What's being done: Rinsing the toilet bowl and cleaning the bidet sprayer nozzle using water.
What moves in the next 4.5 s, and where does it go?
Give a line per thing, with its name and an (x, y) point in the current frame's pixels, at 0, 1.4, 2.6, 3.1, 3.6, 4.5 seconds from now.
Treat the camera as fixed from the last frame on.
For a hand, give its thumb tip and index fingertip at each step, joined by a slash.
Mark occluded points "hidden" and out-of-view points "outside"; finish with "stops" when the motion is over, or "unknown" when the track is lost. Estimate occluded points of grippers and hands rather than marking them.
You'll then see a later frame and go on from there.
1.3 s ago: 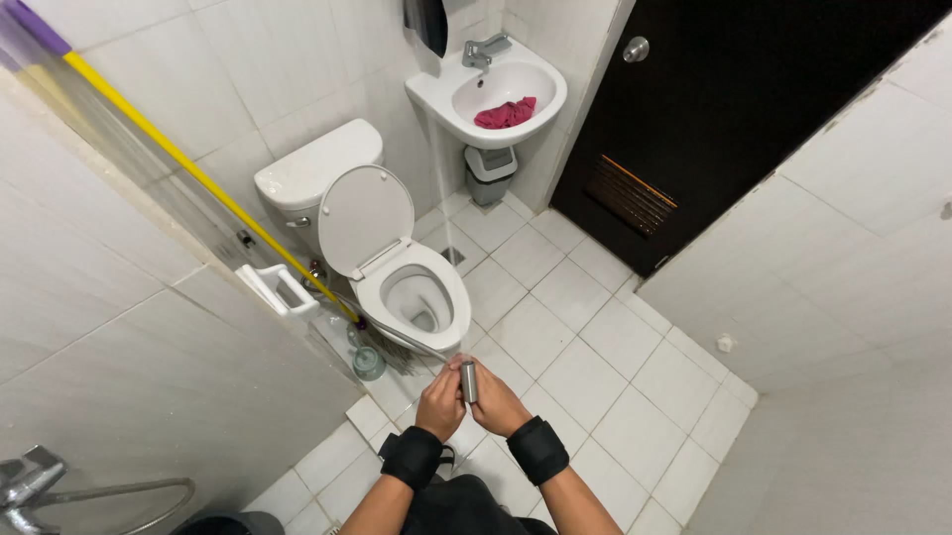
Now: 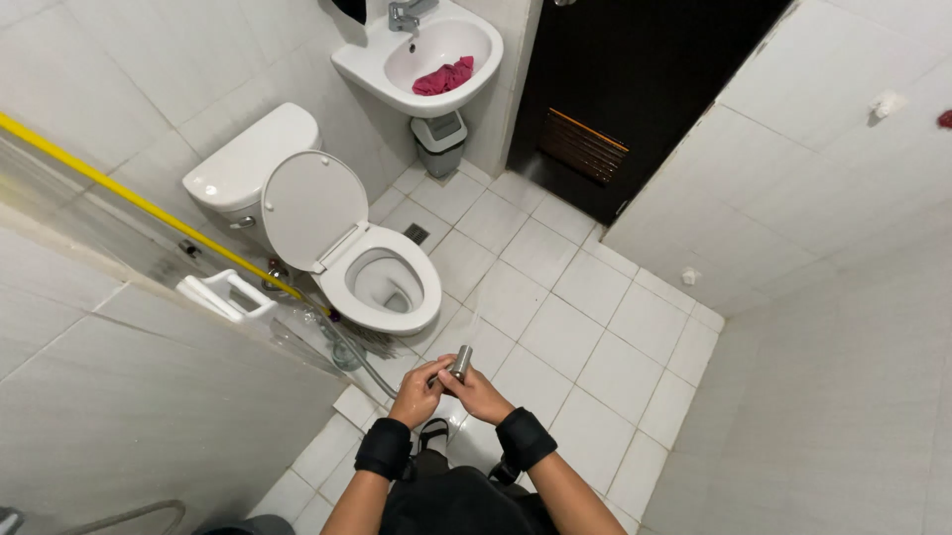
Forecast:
chrome bidet sprayer with hose: (460, 364) (486, 358) (485, 354) (482, 353) (478, 367) (485, 385)
left hand: (446, 377)/(453, 358) (465, 369)/(480, 351) (468, 363)/(480, 348) (462, 364)/(476, 347) (450, 364)/(473, 347) (461, 375)/(486, 367)
right hand: (442, 371)/(436, 360) (467, 363)/(468, 351) (467, 357)/(466, 349) (464, 358)/(463, 348) (453, 376)/(467, 339) (472, 378)/(477, 362)

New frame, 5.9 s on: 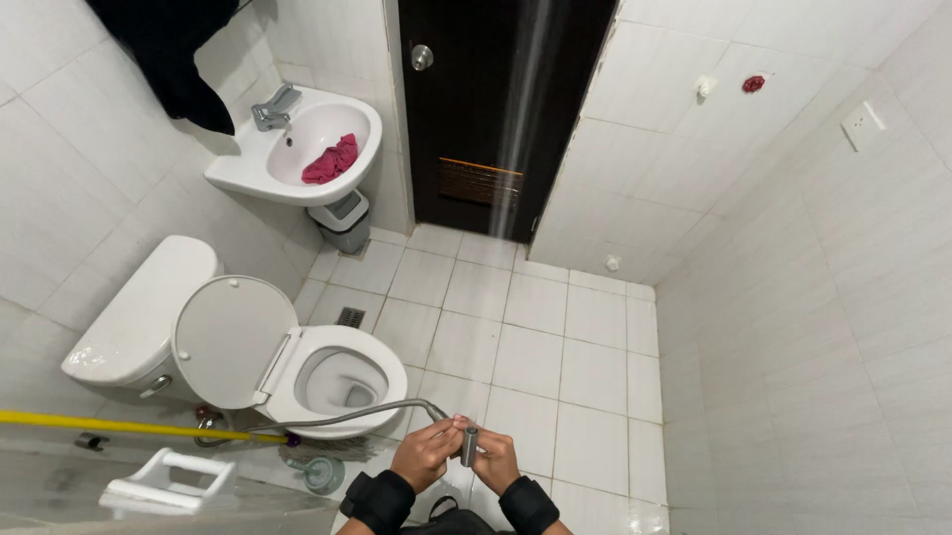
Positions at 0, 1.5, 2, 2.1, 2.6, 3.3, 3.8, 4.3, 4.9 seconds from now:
chrome bidet sprayer with hose: (469, 446) (479, 435) (477, 426) (472, 428) (484, 434) (487, 448) (464, 439) (467, 440) (476, 433)
left hand: (446, 446)/(464, 433) (455, 442)/(477, 423) (453, 447)/(475, 420) (459, 451)/(471, 423) (472, 452)/(483, 433) (469, 470)/(482, 440) (448, 461)/(461, 429) (448, 459)/(464, 428) (454, 451)/(471, 420)
right hand: (458, 445)/(455, 432) (458, 448)/(462, 425) (458, 447)/(459, 423) (456, 452)/(456, 430) (464, 457)/(462, 428) (467, 472)/(458, 437) (438, 471)/(437, 425) (438, 463)/(442, 424) (446, 454)/(453, 417)

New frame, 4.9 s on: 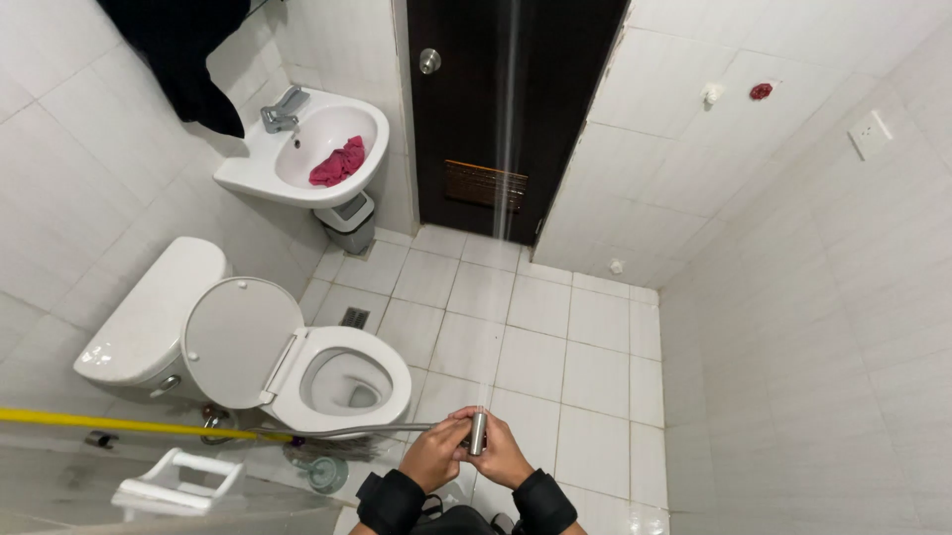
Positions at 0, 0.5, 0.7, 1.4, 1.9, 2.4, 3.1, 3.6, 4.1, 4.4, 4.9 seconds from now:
chrome bidet sprayer with hose: (478, 434) (480, 409) (476, 402) (479, 408) (484, 410) (482, 418) (461, 417) (460, 425) (463, 434) stops
left hand: (456, 451)/(473, 421) (462, 428)/(474, 396) (457, 416)/(471, 390) (457, 429)/(472, 395) (461, 431)/(477, 395) (461, 431)/(478, 405) (446, 434)/(457, 401) (446, 440)/(453, 409) (447, 443)/(458, 420) (447, 446)/(460, 425) (450, 445)/(464, 425)
right hand: (447, 454)/(455, 417) (455, 430)/(457, 392) (450, 425)/(452, 384) (451, 430)/(462, 395) (458, 429)/(463, 392) (456, 433)/(465, 406) (435, 439)/(439, 408) (436, 445)/(440, 417) (443, 445)/(444, 420) (449, 444)/(448, 423) (451, 447)/(449, 415)

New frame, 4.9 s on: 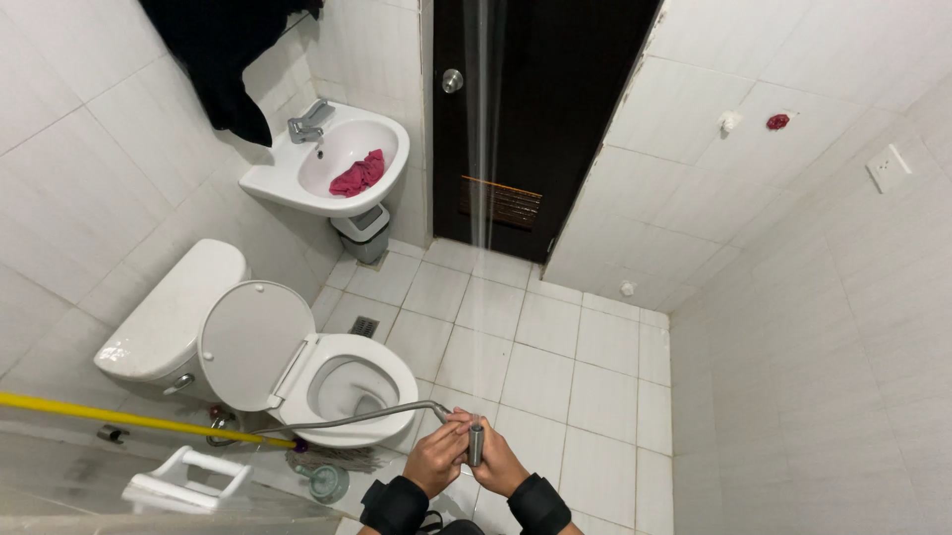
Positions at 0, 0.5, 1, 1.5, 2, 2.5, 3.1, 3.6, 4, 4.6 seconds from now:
chrome bidet sprayer with hose: (474, 444) (476, 445) (477, 448) (448, 427) (436, 411) (419, 407) (420, 407) (418, 430) (403, 445) (390, 437)
left hand: (456, 453)/(471, 434) (458, 452)/(471, 433) (461, 455)/(476, 437) (437, 445)/(443, 413) (427, 433)/(432, 403) (416, 429)/(412, 401) (412, 432)/(414, 399) (422, 449)/(421, 424) (416, 459)/(410, 446) (397, 459)/(391, 432)
right hand: (457, 454)/(456, 422) (455, 451)/(460, 428) (453, 455)/(463, 430) (428, 451)/(426, 415) (428, 436)/(421, 399) (416, 427)/(408, 402) (413, 428)/(408, 404) (418, 449)/(405, 424) (411, 456)/(396, 442) (395, 455)/(386, 431)

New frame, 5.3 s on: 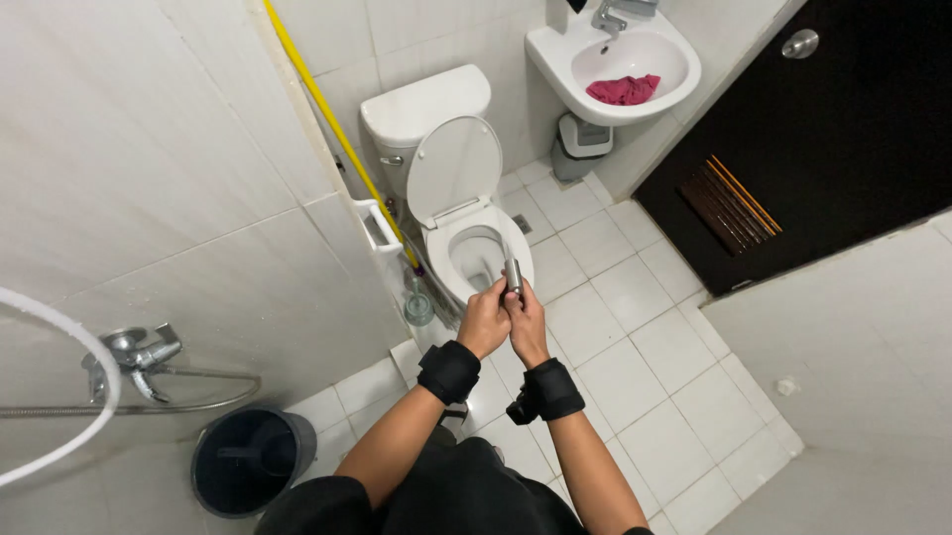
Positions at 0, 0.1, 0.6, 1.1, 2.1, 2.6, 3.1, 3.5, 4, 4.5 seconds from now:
chrome bidet sprayer with hose: (513, 278) (511, 277) (520, 278) (498, 295) (523, 298) (524, 298) (522, 295) (531, 296) (533, 304) (525, 301)
left hand: (513, 297)/(516, 283) (512, 295)/(514, 281) (521, 297)/(523, 278) (505, 309)/(500, 291) (522, 315)/(528, 290) (526, 314)/(528, 295) (521, 309)/(524, 285) (527, 307)/(527, 297) (522, 313)/(530, 286) (509, 310)/(518, 289)
right hand: (509, 290)/(504, 273) (508, 289)/(502, 271) (519, 289)/(512, 271) (500, 306)/(490, 291) (519, 309)/(514, 286) (521, 309)/(515, 288) (522, 312)/(512, 280) stops

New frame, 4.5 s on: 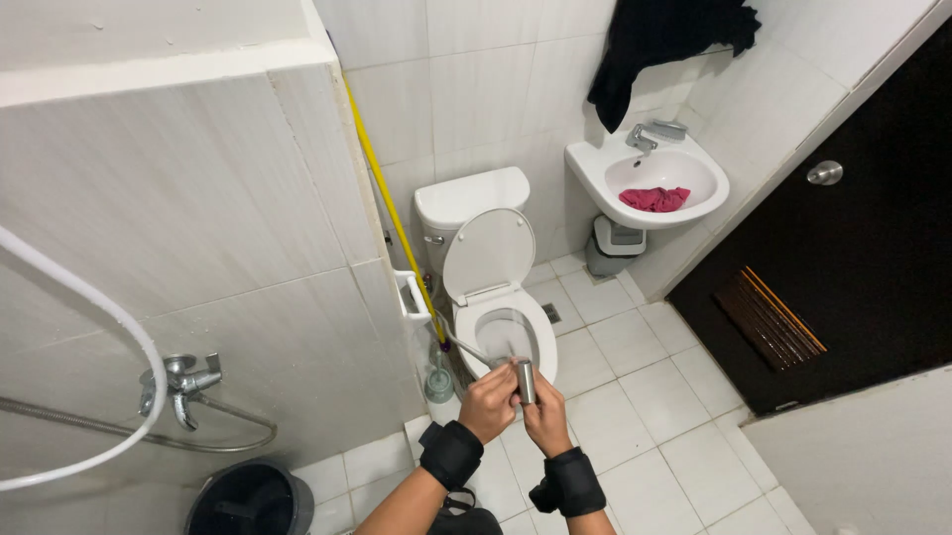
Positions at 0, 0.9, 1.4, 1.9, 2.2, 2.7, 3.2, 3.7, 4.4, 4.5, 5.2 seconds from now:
chrome bidet sprayer with hose: (525, 382) (529, 380) (513, 374) (519, 394) (507, 393) (512, 394) (512, 388) (514, 380) (515, 359) (512, 357) (542, 370)
left hand: (510, 389)/(518, 369) (512, 384)/(524, 363) (504, 388)/(516, 372) (504, 408)/(519, 379) (501, 406)/(510, 389) (509, 410)/(512, 393) (519, 403)/(518, 394) (512, 394)/(514, 374) (520, 374)/(513, 354) (523, 371)/(510, 352) (558, 388)/(542, 369)
right hand: (528, 391)/(519, 361) (532, 389)/(528, 360) (513, 388)/(506, 364) (506, 408)/(510, 373) (507, 409)/(504, 378) (514, 407)/(511, 382) (516, 402)/(511, 390) (509, 392)/(509, 377) (530, 369)/(517, 360) (531, 370)/(519, 354) (518, 400)/(510, 391)

